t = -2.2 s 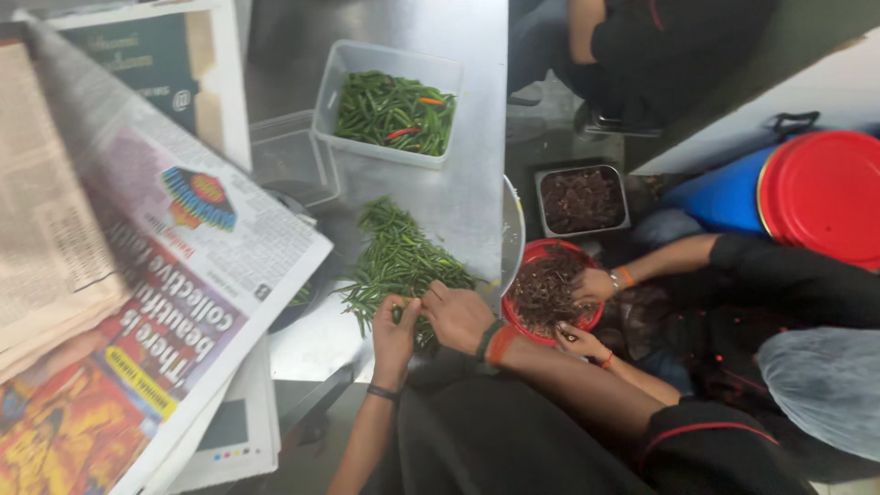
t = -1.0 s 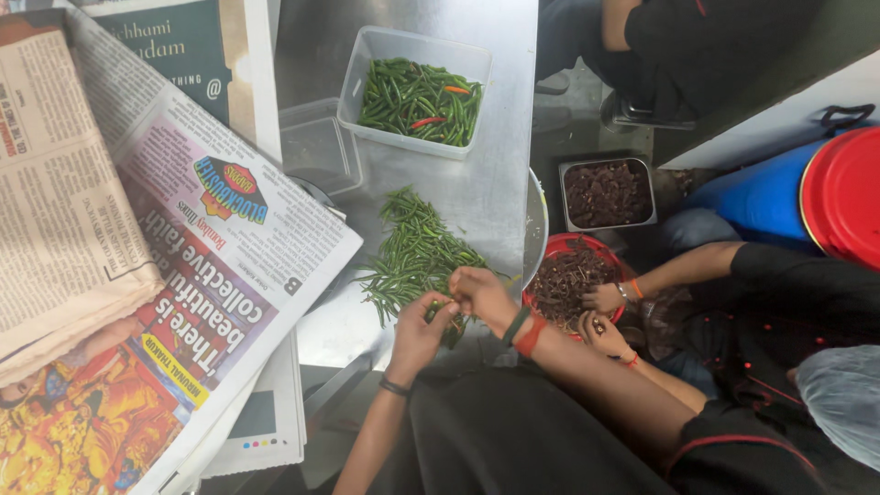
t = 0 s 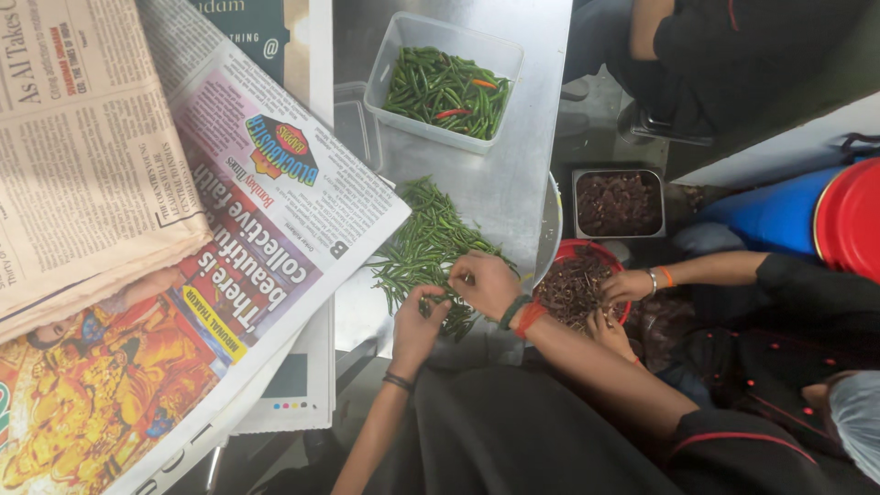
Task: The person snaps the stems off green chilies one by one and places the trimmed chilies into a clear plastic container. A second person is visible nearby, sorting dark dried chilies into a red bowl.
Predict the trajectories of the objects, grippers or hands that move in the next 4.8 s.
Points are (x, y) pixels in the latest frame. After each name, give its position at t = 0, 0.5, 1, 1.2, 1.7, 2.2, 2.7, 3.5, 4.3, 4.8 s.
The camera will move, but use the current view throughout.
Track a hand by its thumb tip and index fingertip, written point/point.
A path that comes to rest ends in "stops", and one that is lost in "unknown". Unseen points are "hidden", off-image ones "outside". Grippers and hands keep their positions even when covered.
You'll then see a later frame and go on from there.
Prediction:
handful of green chilies: (428, 307) (430, 307) (426, 302) (423, 300) (431, 312) (431, 311) (415, 330) (411, 315) (423, 309) (428, 313)
left hand: (446, 305)/(439, 295) (448, 303)/(440, 293) (444, 290)/(444, 295) (440, 295)/(442, 293) (430, 284)/(436, 296) (448, 302)/(446, 296) (419, 304)/(424, 320) (430, 300)/(427, 316) (439, 298)/(439, 301) (445, 300)/(441, 309)
right hand: (454, 280)/(455, 277) (457, 288)/(455, 272) (456, 291)/(443, 289) (448, 299)/(450, 304) (461, 288)/(463, 271) (445, 292)/(452, 294) (476, 322)/(467, 314) (475, 281)/(479, 282) (448, 309)/(449, 301) (463, 283)/(461, 289)

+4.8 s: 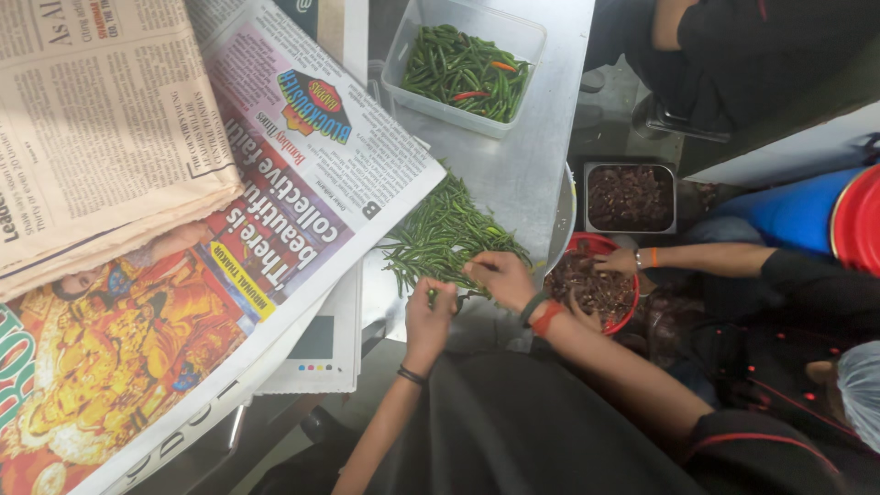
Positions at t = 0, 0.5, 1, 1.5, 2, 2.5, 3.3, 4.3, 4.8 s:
handful of green chilies: (433, 297) (450, 303) (435, 309) (445, 294) (428, 296) (444, 301) (434, 313) (416, 287) (411, 284)
left hand: (451, 284)/(446, 293) (468, 302)/(464, 302) (436, 292)/(438, 296) (461, 283)/(467, 295) (439, 285)/(438, 289) (463, 298)/(451, 298) (436, 303)/(442, 298) (434, 280)/(432, 277) (424, 278)/(423, 274)
right hand: (468, 269)/(467, 275) (467, 278)/(472, 287) (456, 265)/(455, 260) (468, 267)/(468, 264) (464, 276)/(465, 266) (460, 286)/(455, 281) (454, 272)/(451, 264) (446, 288)/(450, 290) (437, 270)/(436, 265)

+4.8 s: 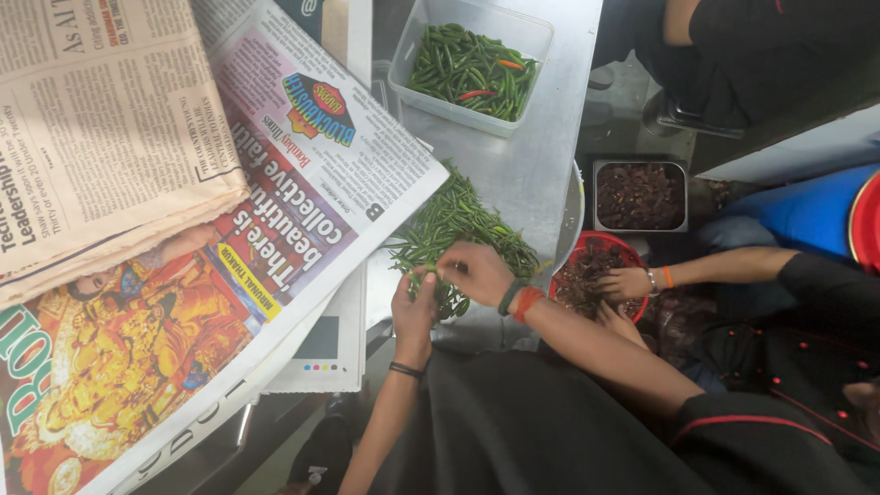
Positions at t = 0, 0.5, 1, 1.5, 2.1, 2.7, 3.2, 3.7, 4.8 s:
handful of green chilies: (417, 285) (420, 310) (426, 297) (418, 296) (440, 308) (442, 294) (432, 305) (430, 281) (431, 278)
left hand: (429, 279)/(428, 274) (421, 290)/(421, 290) (447, 287)/(444, 292) (439, 290)/(435, 281) (442, 297)/(446, 298) (459, 291)/(457, 294) (438, 301)/(438, 295) (449, 274)/(442, 274) (454, 273)/(449, 275)
right hand: (443, 270)/(441, 266) (448, 269)/(449, 261) (460, 268)/(466, 255) (447, 277)/(452, 276) (446, 257)/(441, 246) (459, 278)/(457, 274) (438, 242)/(436, 240) (456, 279)/(460, 275) (465, 276)/(468, 272)

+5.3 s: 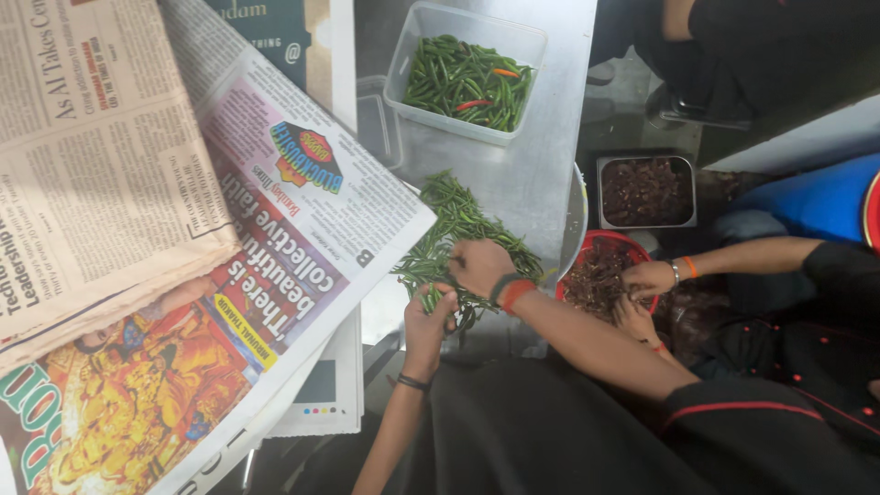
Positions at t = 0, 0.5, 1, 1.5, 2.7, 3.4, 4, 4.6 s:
handful of green chilies: (432, 298) (449, 295) (446, 294) (455, 305) (470, 92) hidden hidden hidden
left hand: (451, 295)/(449, 292) (468, 293)/(467, 289) (464, 291)/(459, 285) (474, 303)/(470, 300) (468, 47)/(475, 63) (460, 346)/(438, 331) (472, 312)/(464, 302) (460, 338)/(454, 327)
right hand: (449, 262)/(455, 259) (469, 282)/(473, 289) (464, 282)/(462, 276) (466, 282)/(470, 293) (487, 309)/(483, 295) (499, 263)/(494, 242) (476, 300)/(477, 299) (484, 324)/(480, 315)

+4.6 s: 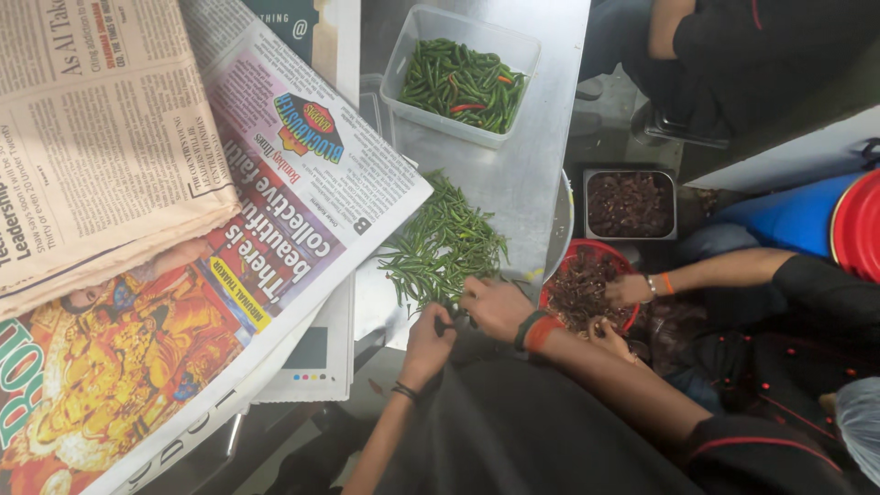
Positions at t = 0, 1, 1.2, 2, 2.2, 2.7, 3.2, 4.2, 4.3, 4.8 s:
handful of green chilies: (441, 325) (440, 299) (423, 299) (450, 304) (431, 297) (441, 297) (430, 298) (457, 325) (461, 322) (445, 313)
left hand: (449, 330)/(443, 319) (440, 278)/(445, 286) (431, 298)/(433, 289) (466, 299)/(461, 306) (445, 291)/(435, 295) (460, 293)/(458, 286) (446, 289)/(446, 289) (471, 325)/(464, 318) (473, 331)/(461, 315) (452, 307)/(454, 304)
right hand: (474, 316)/(470, 307) (475, 262)/(480, 261) (482, 288)/(481, 282) (470, 284)/(477, 282) (483, 279)/(476, 270) (468, 296)/(471, 290) (468, 297)/(471, 292) (508, 294)/(513, 285) (504, 292)/(505, 276) (487, 300)/(486, 291)

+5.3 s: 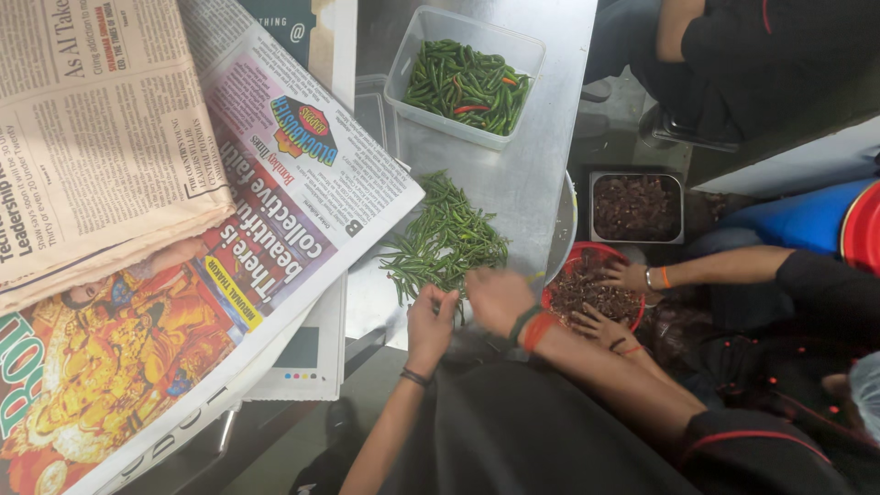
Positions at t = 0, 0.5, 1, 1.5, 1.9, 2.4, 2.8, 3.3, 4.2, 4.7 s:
handful of green chilies: (436, 305) (438, 312) (458, 310) (430, 299) (447, 305) (438, 303) (435, 312) (438, 301) (446, 319) (428, 314)
left hand: (454, 294)/(447, 305) (449, 295)/(447, 298) (474, 310)/(468, 314) (440, 300)/(445, 289) (464, 296)/(460, 299) (457, 293)/(459, 300) (440, 291)/(446, 289) (454, 293)/(454, 289) (448, 293)/(453, 298) (440, 299)/(430, 304)
right hand: (472, 291)/(475, 286) (472, 269)/(476, 264) (475, 285)/(477, 282) (490, 266)/(488, 265) (469, 288)/(469, 288) (462, 282)/(461, 287) (478, 272)/(475, 265) (456, 297)/(455, 286) (458, 306)/(461, 296) (448, 275)/(436, 264)

